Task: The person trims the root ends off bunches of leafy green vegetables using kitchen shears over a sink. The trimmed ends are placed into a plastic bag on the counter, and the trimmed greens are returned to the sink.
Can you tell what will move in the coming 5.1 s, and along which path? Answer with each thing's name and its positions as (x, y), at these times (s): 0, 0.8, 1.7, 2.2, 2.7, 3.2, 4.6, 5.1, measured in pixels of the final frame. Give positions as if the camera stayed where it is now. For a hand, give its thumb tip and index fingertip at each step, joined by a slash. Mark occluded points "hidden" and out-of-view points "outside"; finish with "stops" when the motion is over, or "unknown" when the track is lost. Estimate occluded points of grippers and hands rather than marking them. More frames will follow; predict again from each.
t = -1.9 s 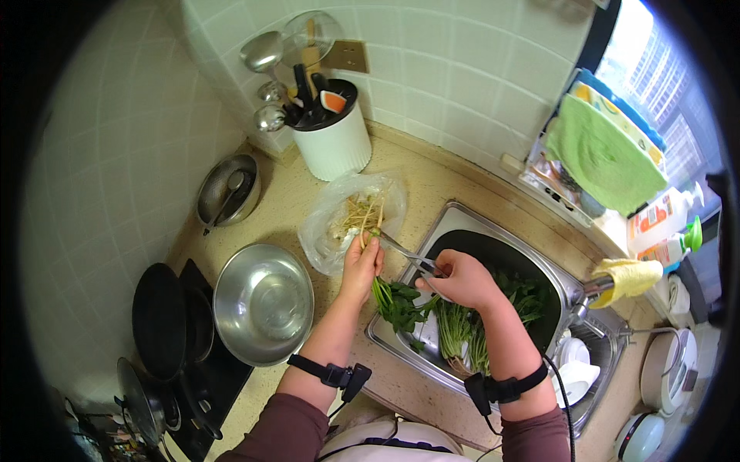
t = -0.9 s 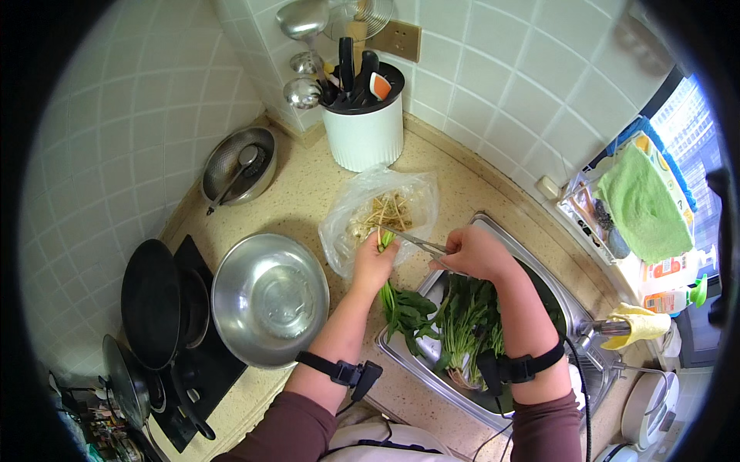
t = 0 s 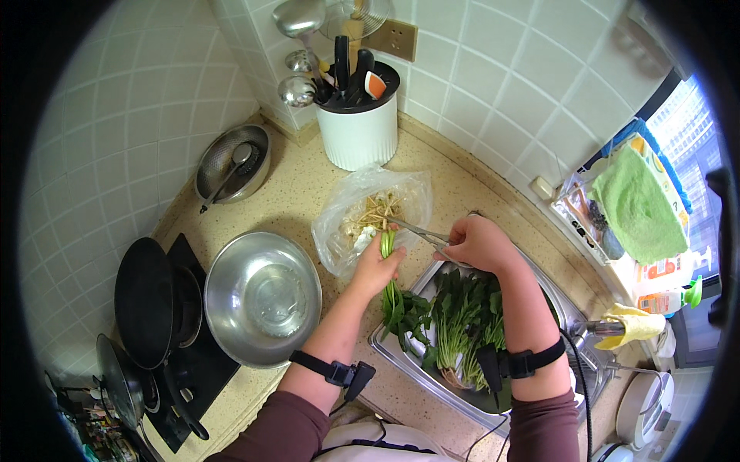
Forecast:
metal kitchen shears: (428, 237) (422, 247) (429, 257) (419, 254) (411, 256) (556, 332) (549, 423) (549, 417)
thick bunch of leafy greens: (393, 297) (383, 301) (381, 308) (379, 304) (379, 308) (462, 325) hidden hidden
left hand: (399, 247)/(392, 229) (373, 238)/(388, 247) (369, 246)/(383, 244) (370, 244)/(381, 244) (362, 244)/(377, 244) (493, 354)/(501, 342) (401, 332)/(405, 335) (406, 340)/(404, 338)
right hand: (438, 257)/(459, 250) (428, 273)/(449, 262) (430, 279)/(445, 271) (422, 278)/(442, 271) (414, 271)/(434, 267) (544, 354)/(546, 357) (532, 443)/(535, 441) (526, 438)/(535, 436)

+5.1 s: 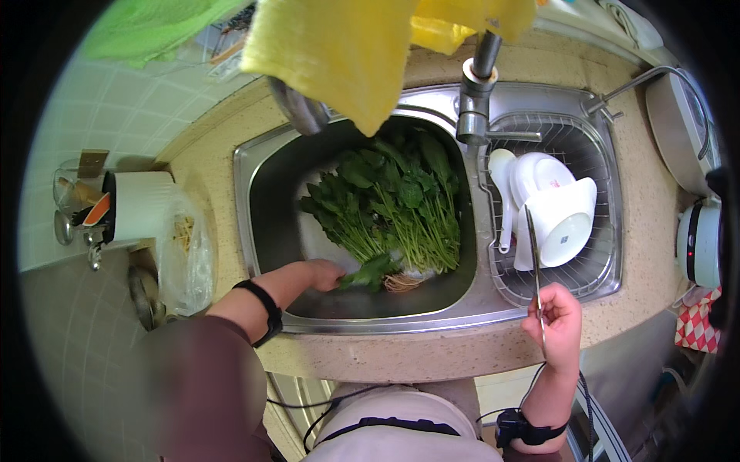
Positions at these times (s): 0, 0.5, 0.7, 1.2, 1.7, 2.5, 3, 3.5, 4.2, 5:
metal kitchen shears: (535, 266) (366, 299) (281, 273) (205, 280) (207, 280) (510, 192) (494, 273) (449, 271) (267, 212) (185, 250)
single leafy green stalk: (363, 275) (225, 245) (179, 275) (155, 311) (164, 311) (383, 202) hidden hidden hidden hidden
bunch of leafy greens: hidden hidden hidden hidden hidden hidden (350, 228) (334, 245) (278, 282) (239, 303)
left hand: (336, 282)/(338, 279) (215, 242)/(220, 238) (172, 277)/(173, 271) (156, 314)/(155, 308) (164, 311)/(164, 307) (393, 203)/(398, 206) (370, 270)/(383, 265) (355, 276)/(356, 269) (246, 258)/(249, 252) (217, 275)/(203, 245)
right hand: (510, 325)/(533, 308) (369, 329)/(389, 316) (292, 307)/(315, 302) (206, 294)/(235, 289) (205, 290)/(231, 288) (491, 239)/(503, 251) (486, 322)/(503, 314) (453, 318)/(468, 312) (279, 245)/(284, 236) (203, 264)/(201, 257)

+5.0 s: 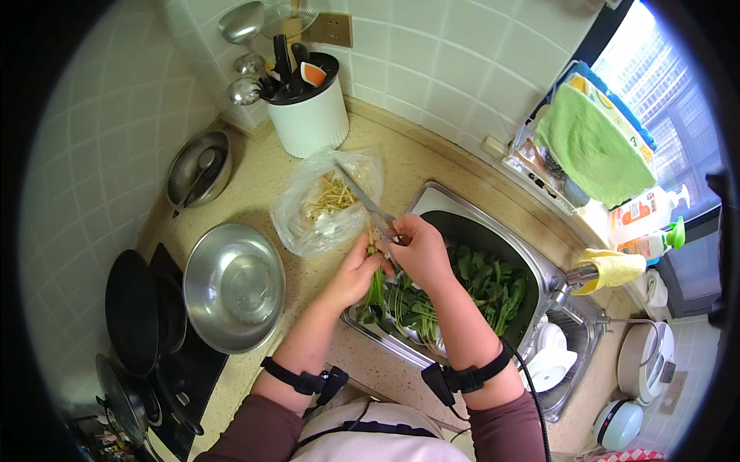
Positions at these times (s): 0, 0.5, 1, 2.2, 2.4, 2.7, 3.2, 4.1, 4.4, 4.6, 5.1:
metal kitchen shears: (377, 215) (378, 194) (372, 238) (373, 228) (364, 201) (337, 181) (356, 161) (378, 233) (373, 233) (376, 230) (558, 319)
bunch of leafy greens: (377, 291) (354, 284) (339, 274) (336, 275) (342, 276) (347, 275) (348, 274) (342, 277) (340, 278) (343, 281) (459, 287)
left hand: (381, 257)/(385, 224) (355, 236)/(359, 231) (318, 219)/(326, 220) (329, 221)/(328, 223) (348, 227)/(343, 223) (372, 236)/(367, 232) (349, 228)/(354, 234) (323, 221)/(348, 227) (319, 222)/(344, 225) (319, 223)/(345, 228) (488, 332)/(497, 324)
right hand: (386, 241)/(390, 236) (371, 221)/(382, 215) (379, 260)/(393, 259) (372, 244)/(389, 247) (365, 231)/(381, 227) (348, 210)/(359, 203) (354, 191)/(371, 190) (381, 256)/(401, 248) (374, 252)/(397, 248) (370, 243)/(393, 246) (543, 328)/(545, 333)

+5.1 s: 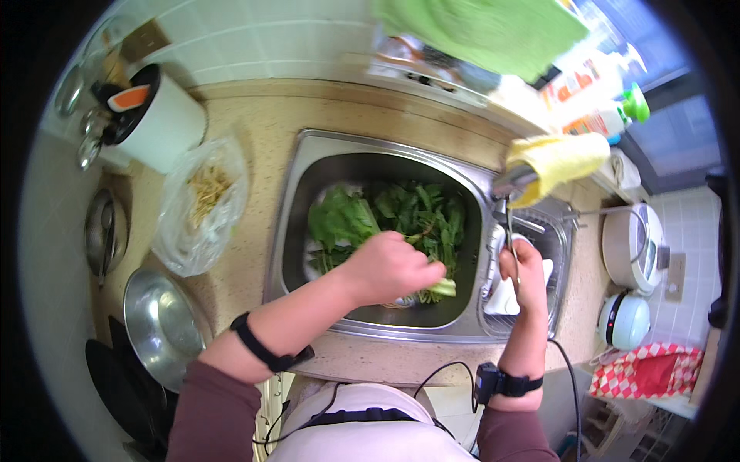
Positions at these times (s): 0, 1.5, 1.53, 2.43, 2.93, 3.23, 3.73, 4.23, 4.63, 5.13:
metal kitchen shears: (510, 237) (444, 283) (448, 278) (333, 260) (253, 229) (247, 219) (245, 221) (244, 213) (251, 215) (321, 179)
slim bunch of leafy greens: hidden (373, 279) (372, 281) (281, 266) (240, 262) (240, 266) (238, 269) (235, 280) (236, 281) (227, 265)
left hand: (421, 281)/(427, 269) (384, 284)/(382, 279) (380, 286)/(377, 283) (263, 230)/(271, 228) (210, 227)/(210, 221) (204, 222)/(207, 216) (202, 223)/(208, 219) (198, 221)/(212, 221) (207, 223)/(220, 225) (227, 221)/(229, 215)
right hand: (494, 253)/(499, 258) (451, 299)/(460, 300) (453, 294)/(462, 295) (347, 295)/(368, 274) (264, 258)/(294, 240) (253, 248)/(285, 231) (253, 245)/(281, 229) (250, 241)/(279, 223) (259, 237)/(285, 220) (321, 204)/(345, 212)

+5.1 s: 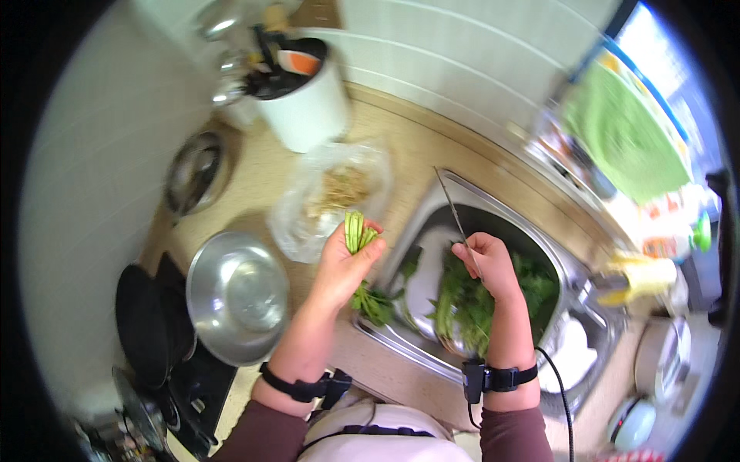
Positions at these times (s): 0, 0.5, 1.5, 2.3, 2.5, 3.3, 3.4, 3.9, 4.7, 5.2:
metal kitchen shears: (459, 225) (584, 359) (537, 359) (419, 265) (391, 248) (386, 238) (420, 232) (577, 349) (505, 332) (437, 275)
slim bunch of leafy greens: (361, 271) (514, 323) hidden hidden hidden hidden hidden hidden hidden hidden
small thin green sprig: hidden hidden (452, 319) (374, 261) (341, 269) (320, 271) (340, 270) (495, 297) hidden hidden
sparse leafy green sprig: hidden hidden hidden hidden hidden hidden hidden hidden (430, 276) (385, 269)
left hand: (380, 233)/(378, 226) (492, 358)/(502, 356) (448, 322)/(454, 316) (369, 230)/(382, 232) (340, 219)/(352, 227) (323, 219)/(335, 221) (351, 225)/(362, 227) (492, 297)/(496, 292) (431, 270)/(433, 251) (378, 237)/(388, 238)
right hand: (453, 247)/(469, 261) (563, 376)/(567, 383) (524, 390)/(533, 387) (423, 299)/(445, 292) (392, 278)/(417, 275) (381, 251)/(403, 260) (415, 249)/(433, 261) (561, 365)/(563, 369) (505, 359)/(510, 360) (438, 304)/(456, 299)

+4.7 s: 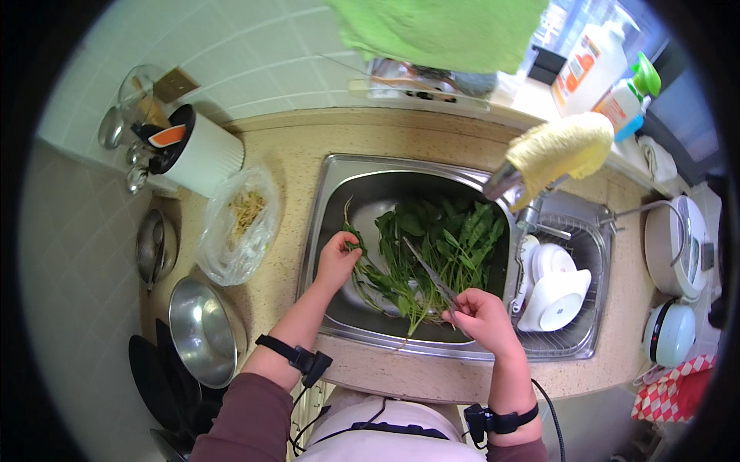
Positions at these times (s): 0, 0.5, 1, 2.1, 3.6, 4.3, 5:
metal kitchen shears: (441, 286) (338, 254) (279, 237) (276, 243) (353, 216) (275, 243) (525, 254)
sparse leafy green sprig: (361, 256) (299, 266) (260, 268) (261, 271) (303, 254) (258, 270) (374, 227)
left hand: (360, 251)/(355, 232) (281, 240)/(293, 237) (240, 245)/(249, 238) (240, 249)/(248, 242) (348, 280)/(346, 267) (240, 237)/(243, 237) (422, 262)/(432, 259)
right hand: (452, 316)/(458, 315) (344, 281)/(369, 270) (283, 259)/(309, 249) (279, 263)/(308, 253) (347, 261)/(359, 267) (281, 267)/(312, 258) (509, 269)/(509, 275)

